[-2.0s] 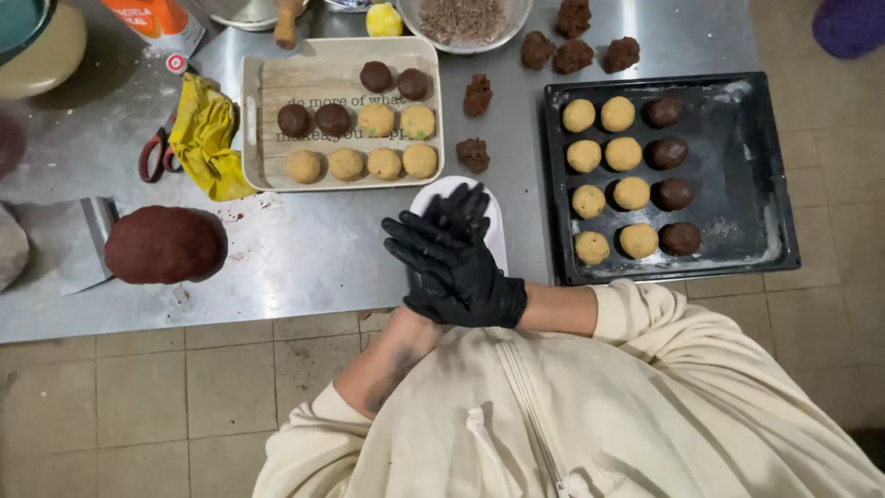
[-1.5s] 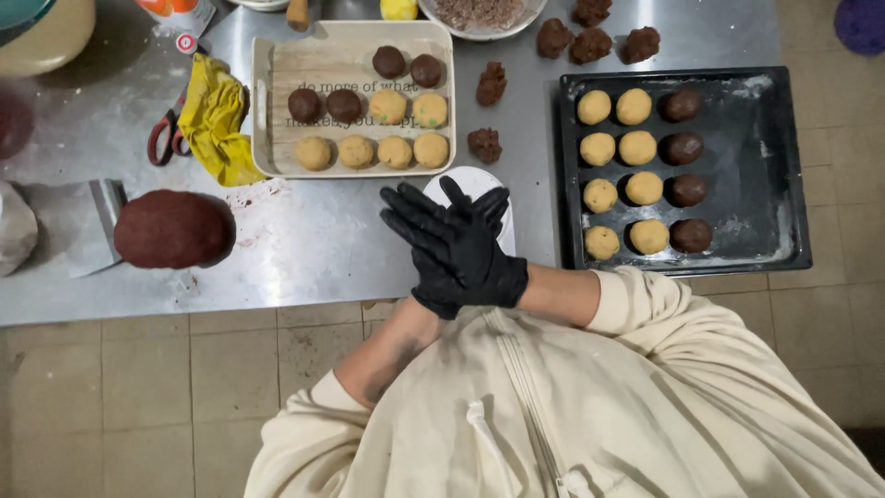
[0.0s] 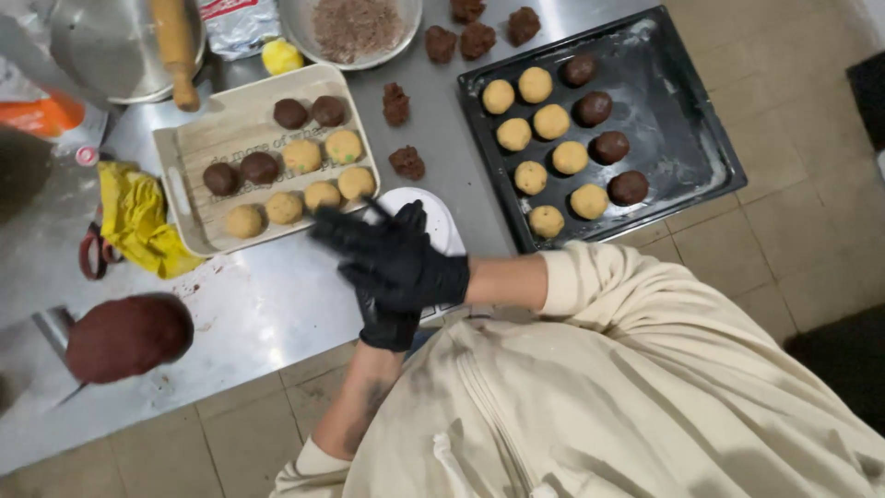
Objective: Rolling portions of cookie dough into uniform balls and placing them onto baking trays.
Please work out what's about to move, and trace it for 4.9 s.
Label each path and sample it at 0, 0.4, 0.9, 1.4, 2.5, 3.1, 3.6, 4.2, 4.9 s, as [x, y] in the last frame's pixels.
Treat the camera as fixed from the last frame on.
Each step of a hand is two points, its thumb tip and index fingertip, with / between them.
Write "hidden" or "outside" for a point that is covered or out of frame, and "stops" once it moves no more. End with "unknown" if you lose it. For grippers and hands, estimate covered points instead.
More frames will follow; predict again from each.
chocolate dough ball: hidden hidden [404, 283] hidden [390, 275] [407, 260] [402, 277] [314, 183] [256, 130]
chocolate dough ball: [407, 163] [407, 163] [407, 163] [407, 163] [407, 163] [407, 163] [407, 163] [407, 163] [426, 163]
left hand: [359, 245]/[381, 214] [397, 259]/[409, 228] [368, 242]/[386, 200] [401, 242]/[404, 208] [332, 229]/[370, 193] [346, 231]/[399, 200] [378, 237]/[416, 207] [335, 182]/[325, 167] [270, 117]/[267, 108]
right hand: [346, 276]/[315, 235] [382, 256]/[354, 212] [392, 310]/[373, 250] [364, 275]/[332, 226] [392, 273]/[358, 238] [400, 261]/[347, 214] [373, 274]/[317, 240] [432, 183]/[411, 155] [428, 174]/[417, 154]

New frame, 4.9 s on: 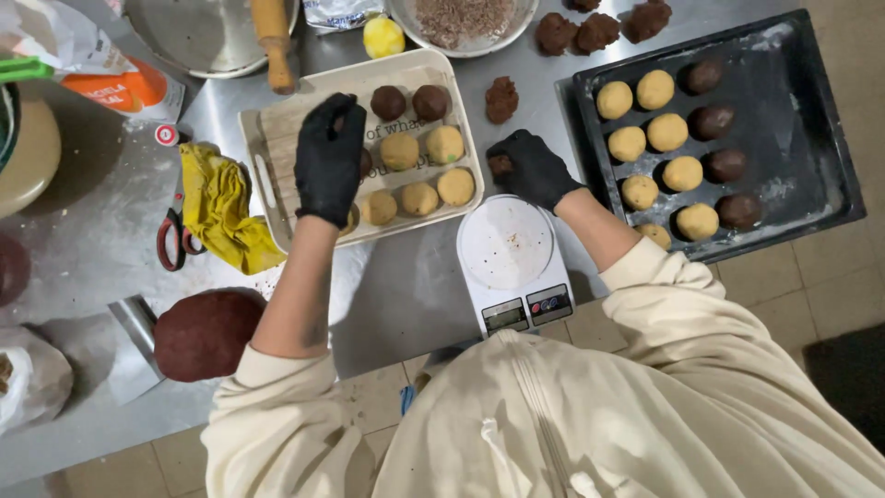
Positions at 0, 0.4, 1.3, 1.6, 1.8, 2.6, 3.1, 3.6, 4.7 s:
chocolate dough ball: [501, 165] [508, 198] [507, 277] [506, 308] [506, 309] [504, 316] [502, 320] hidden hidden
left hand: [358, 113]/[351, 101] [430, 226]/[466, 205] [486, 263]/[512, 225] [479, 266]/[499, 224] [500, 339]/[468, 275] [490, 287]/[503, 241] [458, 279]/[473, 239] [430, 281]/[482, 234] [436, 282]/[467, 222]
right hand: [503, 178]/[493, 155] [507, 225]/[481, 181] [502, 322]/[472, 293] [499, 286]/[477, 260] [493, 313]/[466, 280] [483, 318]/[448, 276] [480, 317]/[452, 257] [465, 300]/[433, 256] [484, 310]/[447, 258]

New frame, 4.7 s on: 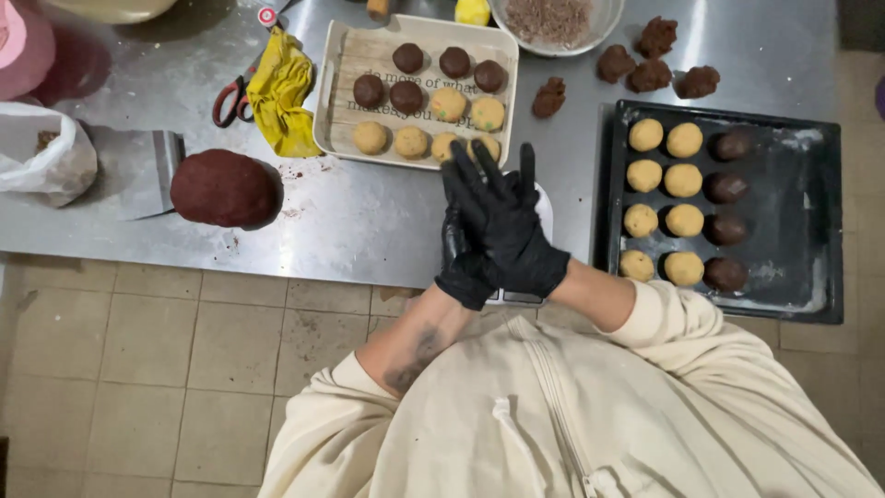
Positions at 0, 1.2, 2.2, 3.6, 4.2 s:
chocolate dough ball: hidden [477, 247] [386, 52] [363, 48] [363, 48]
left hand: [443, 189]/[491, 140] [468, 220]/[491, 194] [390, 44]/[384, 28] [429, 152]/[423, 127] [390, 128]/[393, 108]
right hand: [474, 224]/[463, 153] [451, 231]/[437, 189] [533, 170]/[526, 154] [486, 152]/[475, 139] [453, 161]/[456, 140]

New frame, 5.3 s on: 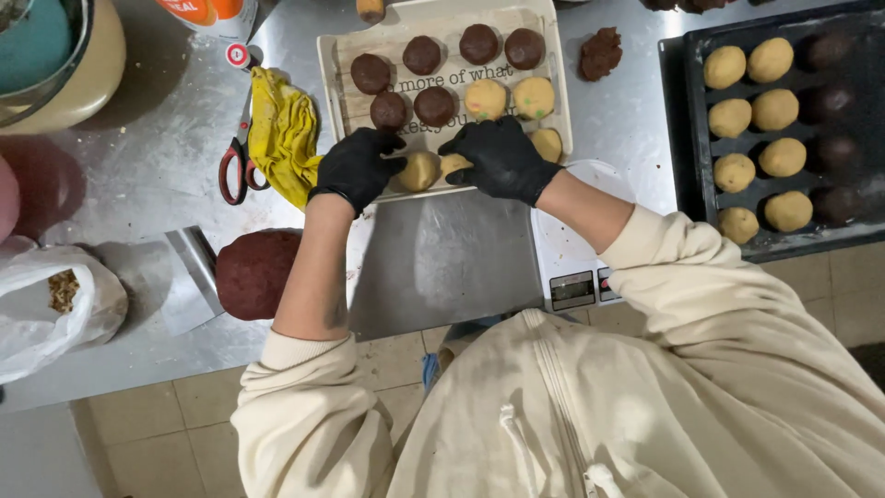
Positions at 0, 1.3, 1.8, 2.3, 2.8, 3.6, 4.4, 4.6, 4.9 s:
yellow dough ball with sprinkles: [485, 100] [496, 104] [387, 111] [377, 168] [365, 172] stops
yellow dough ball with sprinkles: [532, 97] [525, 100] [514, 76] [432, 107] [339, 114] [357, 126] [354, 126] stops
left hand: [405, 162]/[396, 141] [491, 120]/[476, 94] [410, 130]/[387, 94] [386, 181]/[372, 152] [343, 144]/[312, 90] [361, 139]/[350, 119] [365, 134]/[358, 98] [370, 135]/[370, 100] [366, 129]/[356, 98]
right hand: [447, 186]/[439, 152] [521, 124]/[537, 91] [503, 101]/[519, 50] [436, 129]/[440, 91] [345, 139]/[349, 100] [422, 129]/[421, 81] [384, 119]/[396, 86] [394, 132]/[391, 89] [399, 131]/[401, 95]

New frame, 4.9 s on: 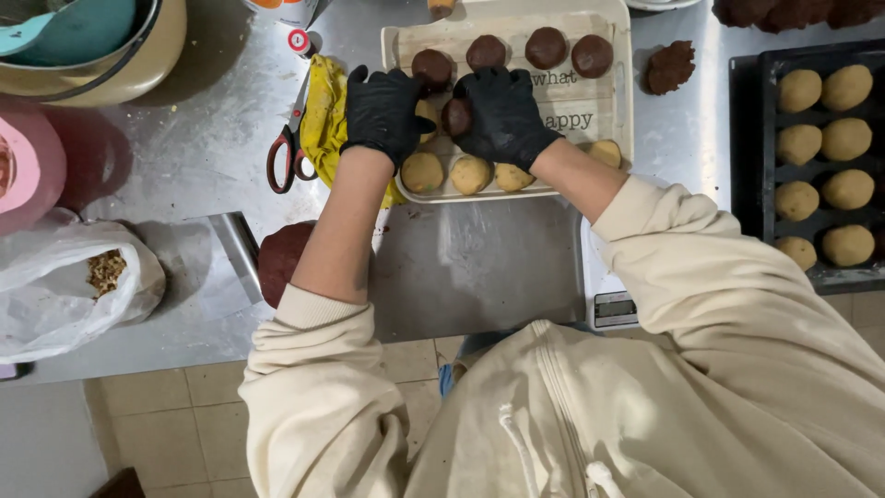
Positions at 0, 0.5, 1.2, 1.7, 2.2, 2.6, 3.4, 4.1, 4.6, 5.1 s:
chocolate dough ball: [545, 47] [545, 47] [545, 47] [545, 47] [545, 47] [545, 47] [545, 51] [543, 123] [554, 117] [554, 117]
chocolate dough ball: [592, 55] [592, 55] [592, 55] [592, 55] [592, 55] [592, 55] [592, 55] [592, 55] [582, 62] [589, 124]
left hand: [425, 128]/[420, 95] [436, 179]/[424, 149] [434, 138]/[422, 109] [435, 148]/[426, 99] [440, 193]/[429, 172] [447, 173]/[434, 154] [460, 137]/[457, 134] [524, 136]/[520, 109] [530, 146]/[525, 98] [464, 148]/[455, 118]
right hand: [459, 133]/[465, 97] [459, 139]/[457, 103] [458, 142]/[471, 111] [460, 143]/[466, 91] [469, 194]/[458, 173] [508, 134]/[504, 87] [539, 95]/[552, 54] [548, 135]/[548, 115] [600, 83]/[571, 54] [593, 135]/[587, 108]

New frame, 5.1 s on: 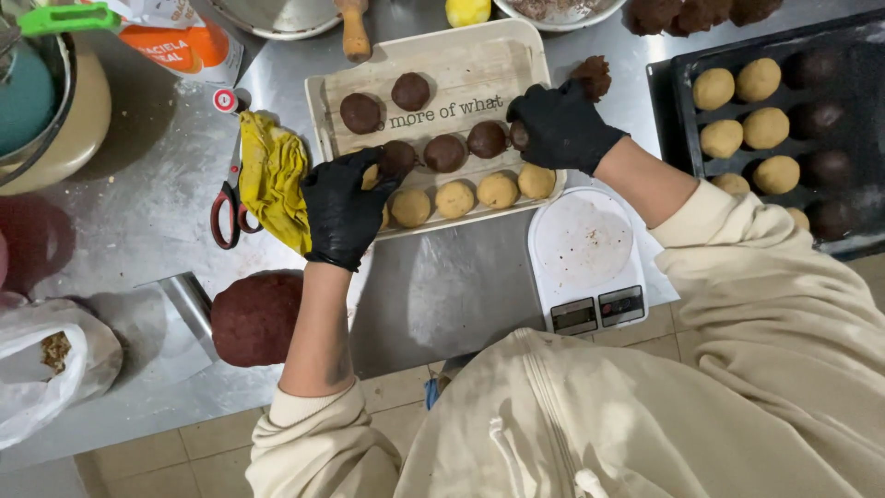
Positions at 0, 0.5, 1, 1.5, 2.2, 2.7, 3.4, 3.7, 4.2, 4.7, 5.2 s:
rough chocolate dough portion: [590, 76] [590, 76] [590, 76] [590, 76] [590, 76] [599, 60] [623, 258] [650, 296] [664, 306] [680, 314] hidden
chocolate dough ball: [521, 134] [538, 118] stops
left hand: [393, 178]/[378, 152] [319, 214]/[326, 202] [352, 137]/[339, 100] [370, 115]/[361, 98] [357, 127]/[353, 87] [486, 196]/[485, 180] [570, 217]/[584, 188] [605, 230]/[626, 200] [616, 241]/[634, 211] [630, 251]/[648, 222] [630, 268]/[644, 226]
right hand: [525, 145]/[516, 120] [513, 133]/[497, 86] [405, 103]/[401, 72] [396, 125]/[389, 86] [455, 77]/[445, 57] [589, 76]/[598, 48] [627, 236]/[622, 188] [644, 282]/[615, 234] [647, 269]/[634, 231] [674, 278]/[658, 230] [665, 298]/[650, 236]

